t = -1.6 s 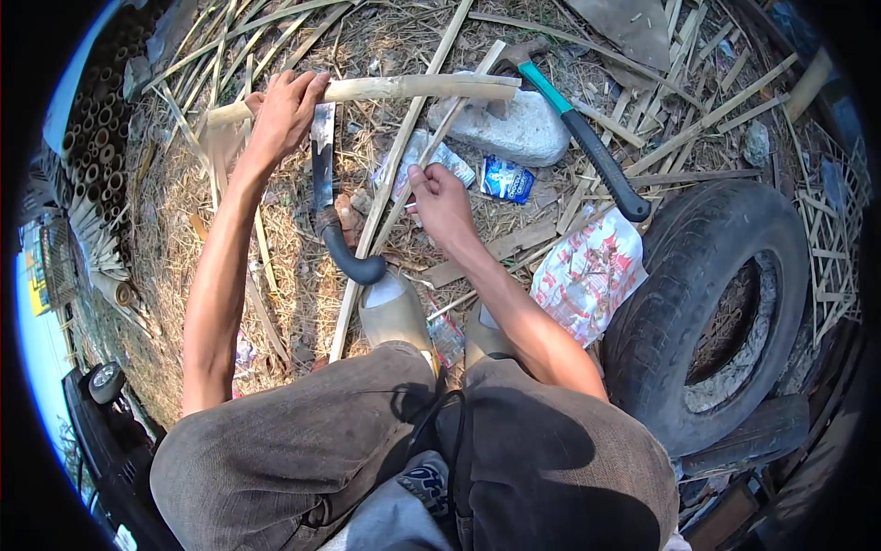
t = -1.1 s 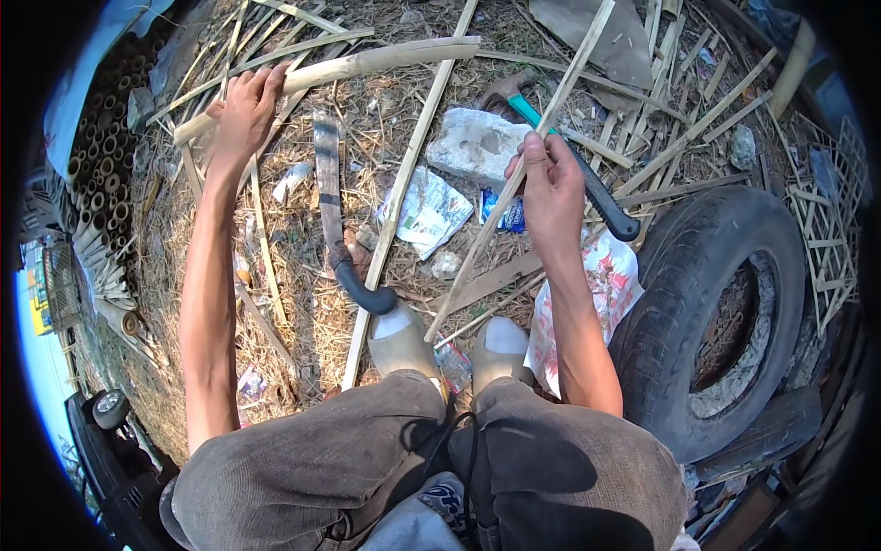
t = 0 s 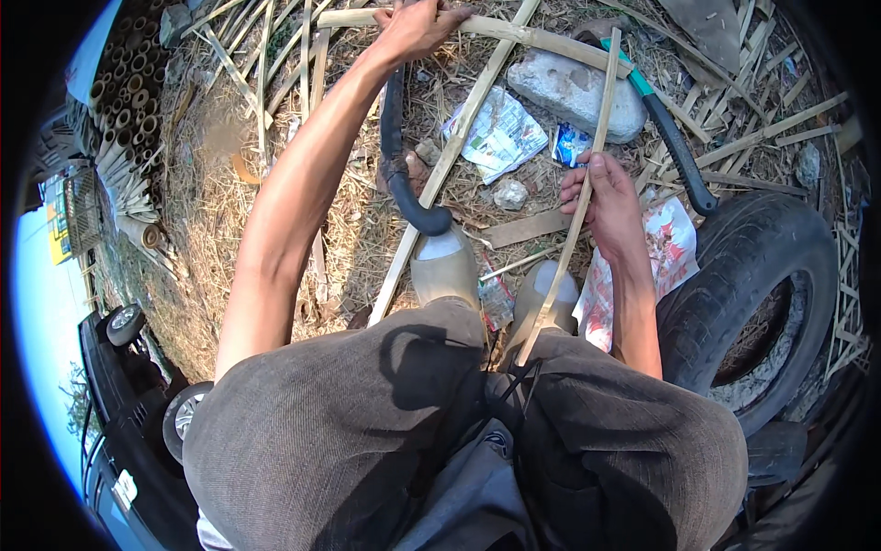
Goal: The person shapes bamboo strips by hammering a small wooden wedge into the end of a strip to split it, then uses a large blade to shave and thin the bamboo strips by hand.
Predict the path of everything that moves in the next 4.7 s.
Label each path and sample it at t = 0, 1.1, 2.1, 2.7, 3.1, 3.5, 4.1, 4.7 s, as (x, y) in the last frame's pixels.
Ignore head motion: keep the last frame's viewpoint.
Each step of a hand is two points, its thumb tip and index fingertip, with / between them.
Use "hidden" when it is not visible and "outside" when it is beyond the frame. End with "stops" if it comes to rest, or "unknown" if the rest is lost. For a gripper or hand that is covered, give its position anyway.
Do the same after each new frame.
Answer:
thin narrow bamboo strip: (586, 190) (564, 203) (372, 39) (402, 21) stops
short pale bamboo strip: (304, 62) (304, 62) (304, 62) (304, 62) (304, 62) (308, 92) (265, 118) (349, 129)
left hand: (464, 14)/(437, 21) (317, 210)/(302, 216) (361, 186)/(340, 174) (425, 218)/(410, 204) (337, 174)/(318, 171) (329, 181)/(327, 188) (296, 208)/(303, 205) (393, 235)/(382, 227)
right hand: (596, 153)/(575, 158) (573, 181)/(561, 184) (435, 109)/(456, 95) (441, 141)/(471, 141) (383, 197)/(384, 182) (349, 121)/(339, 111) (371, 146)/(363, 129) (421, 175)/(409, 162)

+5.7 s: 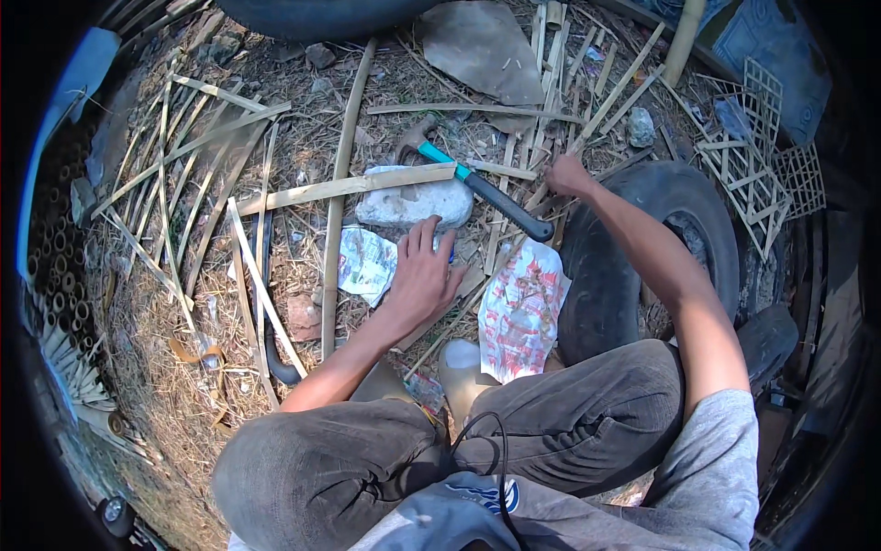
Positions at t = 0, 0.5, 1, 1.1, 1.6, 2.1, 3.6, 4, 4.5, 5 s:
long bamboo strip: (603, 110) (611, 130) (570, 104) stops
bamboo strip with a knobby end: (630, 102) (630, 102) (630, 102) (630, 102) (634, 89) (637, 62) (238, 242) (240, 233) (239, 256) (254, 298)
hammer with teal and black handle: (471, 179) (471, 179) (471, 179) (471, 179) (471, 179) (471, 179) (478, 171) (491, 168) (505, 175) (487, 195)
left hand: (465, 270)/(457, 232) (446, 313)/(439, 283) (428, 326)/(427, 300) (399, 332)/(395, 311) (380, 338)/(374, 322) (393, 316)/(388, 297) (166, 295)/(153, 260) (157, 282)/(148, 246) (157, 315)/(153, 278) (178, 385)/(166, 377)
right hand: (546, 168)/(558, 178) (571, 159)/(579, 173) (608, 143)/(605, 152) (611, 139)/(607, 146) (608, 139)/(610, 140) (623, 89)/(638, 99) (486, 200)/(516, 210) (492, 191)/(517, 209) (505, 192)/(526, 207) (478, 186)/(488, 207)

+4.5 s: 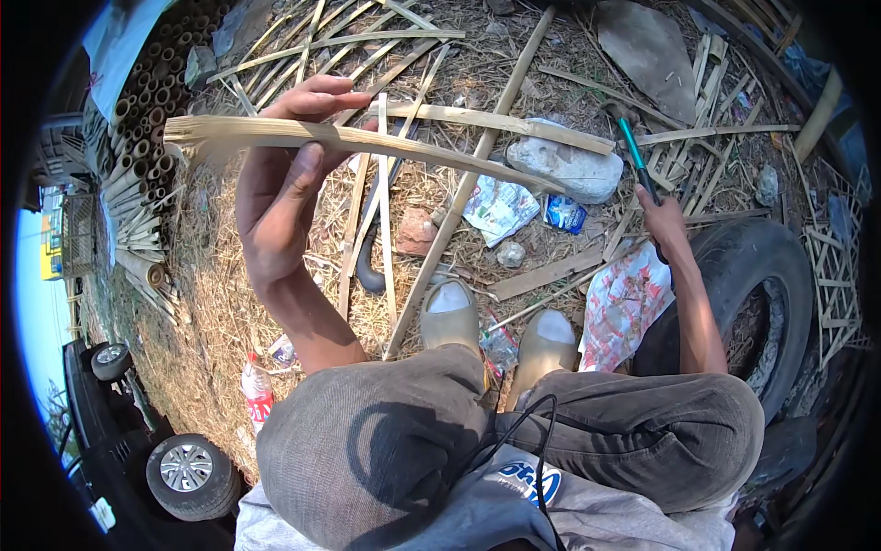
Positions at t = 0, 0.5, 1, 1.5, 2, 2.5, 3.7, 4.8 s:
bamboo strip with a knobby end: (372, 141) (370, 187) (482, 296) (494, 242) (518, 181) (331, 200) (245, 212) (259, 162)
machete with curved black handle: (372, 220) (372, 220) (372, 220) (372, 220) (372, 220) (372, 220) (390, 52) (507, 34)
left hand: (292, 129)/(308, 90) (279, 214)/(271, 196) (466, 344)/(484, 331) (468, 263)/(473, 233) (509, 270)/(517, 257) (403, 224)/(401, 196) (273, 253)/(259, 223) (297, 233)/(285, 199)
right hand: (638, 187)/(650, 208) (629, 165)/(624, 191) (591, 138)/(582, 150) (588, 160)/(587, 165) (589, 161)/(571, 171) (498, 179)/(501, 179) (325, 32)/(353, 34) (580, 23)/(590, 61)

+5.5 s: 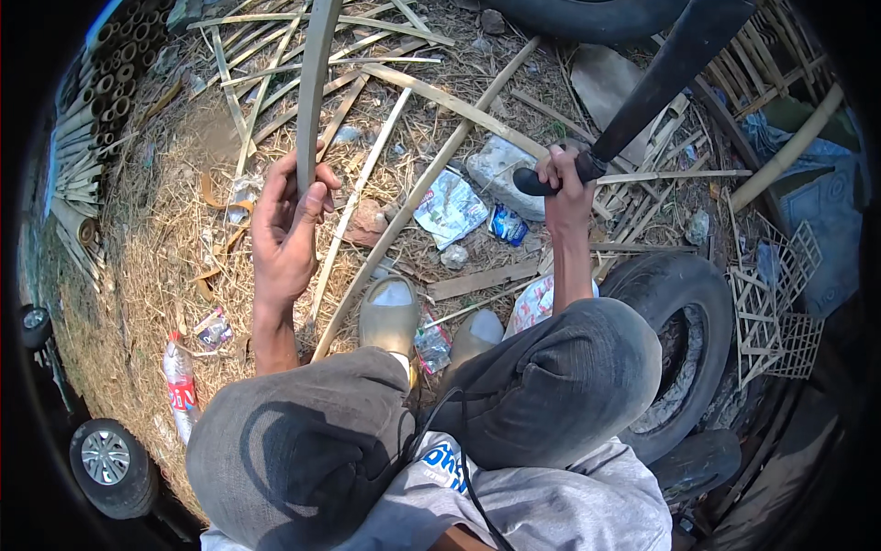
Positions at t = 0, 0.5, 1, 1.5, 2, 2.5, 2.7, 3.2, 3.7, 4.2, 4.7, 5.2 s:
bamboo strip with a knobby end: (311, 90) (376, 98) (490, 117) (453, 116) (531, 105) (568, 136) (673, 148) (837, 342) (837, 329) (839, 370) (836, 338) (831, 336)
machete with curved black handle: (647, 99) (616, 208) (546, 240) (711, 300) (729, 390) (736, 362) (760, 380) (770, 409) (770, 428) (780, 457) (762, 435) (784, 448)
left hand: (326, 190)/(323, 149) (386, 173)/(388, 137) (459, 190)/(464, 164) (448, 180)/(455, 154) (481, 193)/(491, 164) (525, 210)/(537, 182) (596, 211)/(612, 189) (810, 356)/(806, 343) (803, 368)/(799, 351) (807, 407)/(807, 384) (817, 379)/(813, 352) (820, 372)/(816, 346)
right hand: (559, 155)/(566, 180) (594, 280)/(594, 293) (530, 299)/(531, 316) (728, 401)/(737, 391) (758, 413)/(758, 439) (773, 363)/(776, 390) (822, 351)/(806, 387) (798, 391)/(787, 409) (791, 410)/(784, 414) (812, 442)/(790, 446) (806, 421)/(789, 428) (824, 451)/(812, 454)

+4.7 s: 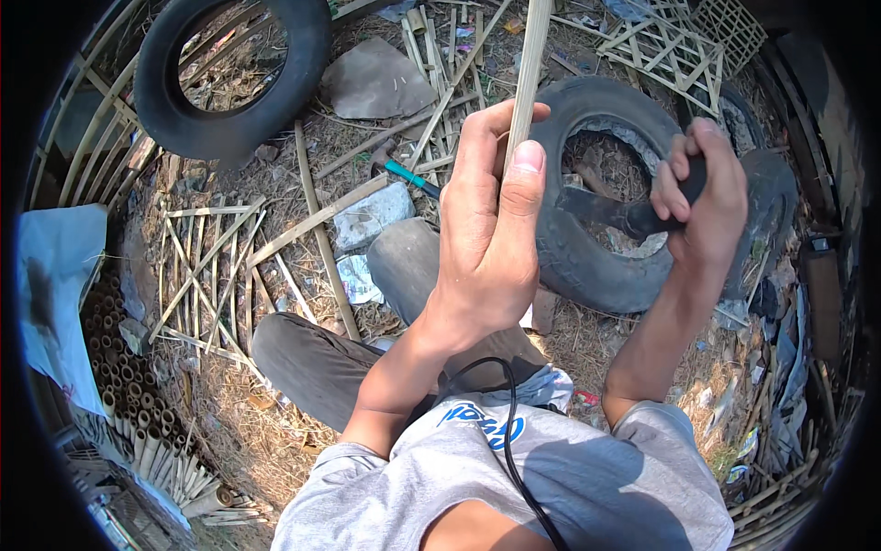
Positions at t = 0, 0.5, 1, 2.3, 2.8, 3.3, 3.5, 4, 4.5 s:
bamboo strip with a knobby end: (530, 69) (506, 91) (504, 114) (483, 159) (485, 152) (435, 171) (364, 171) (281, 177) (348, 228)
machete with curved black handle: (619, 215) (669, 196) (684, 221) (636, 249) (650, 242) (700, 225) (655, 224) (401, 138) (422, 236)
left hand: (539, 142)/(542, 109) (515, 146)/(525, 109) (510, 151)/(519, 114) (500, 171)/(521, 138) (487, 175)/(508, 143) (458, 192)/(477, 155) (446, 199)/(463, 162) (288, 192)/(302, 181) (353, 250)/(371, 249)
right hand: (694, 123)/(680, 153) (767, 115)/(755, 136) (802, 177)/(786, 189) (739, 160)/(733, 176) (754, 158)/(744, 175) (823, 161)/(817, 170) (752, 150)/(748, 164) (485, 70)/(483, 96) (505, 206)/(502, 215)

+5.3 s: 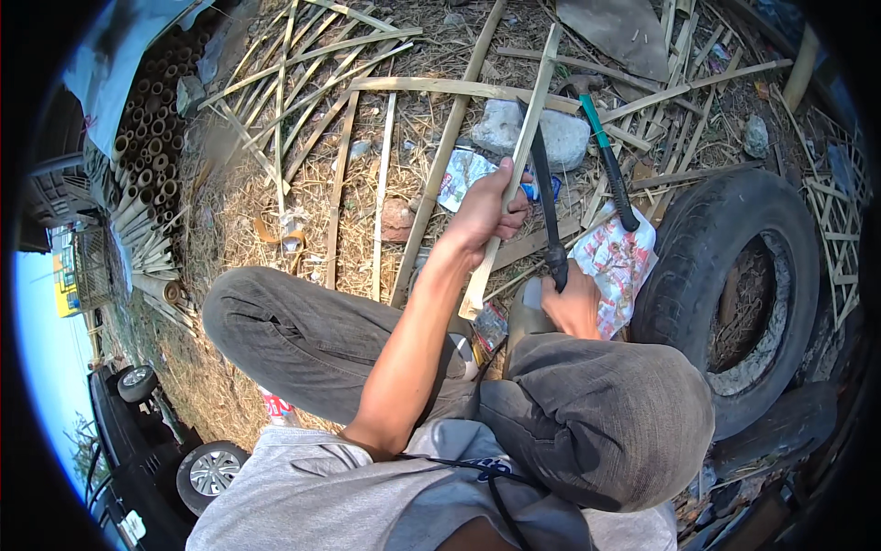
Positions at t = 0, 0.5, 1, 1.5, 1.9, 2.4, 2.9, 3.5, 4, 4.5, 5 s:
bamboo strip with a knobby end: (519, 158) (484, 195) (435, 162) (395, 74) (404, 64) (480, 26) (445, 30) (519, 22) (552, 77) outside (431, 11)
machete with curved black handle: (546, 200) (537, 178) (530, 169) (547, 174) (551, 159) (573, 124) (556, 126) (569, 135) (596, 145) (744, 42) (561, 142)
left hand: (507, 164)/(527, 180) (484, 181)/(498, 206) (437, 157)/(436, 188) (449, 6)/(453, 66) (168, 54)/(222, 6) unknown
right hand: (548, 278)/(562, 273) (560, 259)/(558, 278) (551, 235)/(559, 258) (562, 217)/(561, 255) (566, 204)/(563, 245) (595, 182)/(588, 231) (580, 182)/(568, 233) (573, 200)/(572, 240) (620, 179)/(605, 227) (792, 97)/(736, 155) (570, 165)/(566, 229)

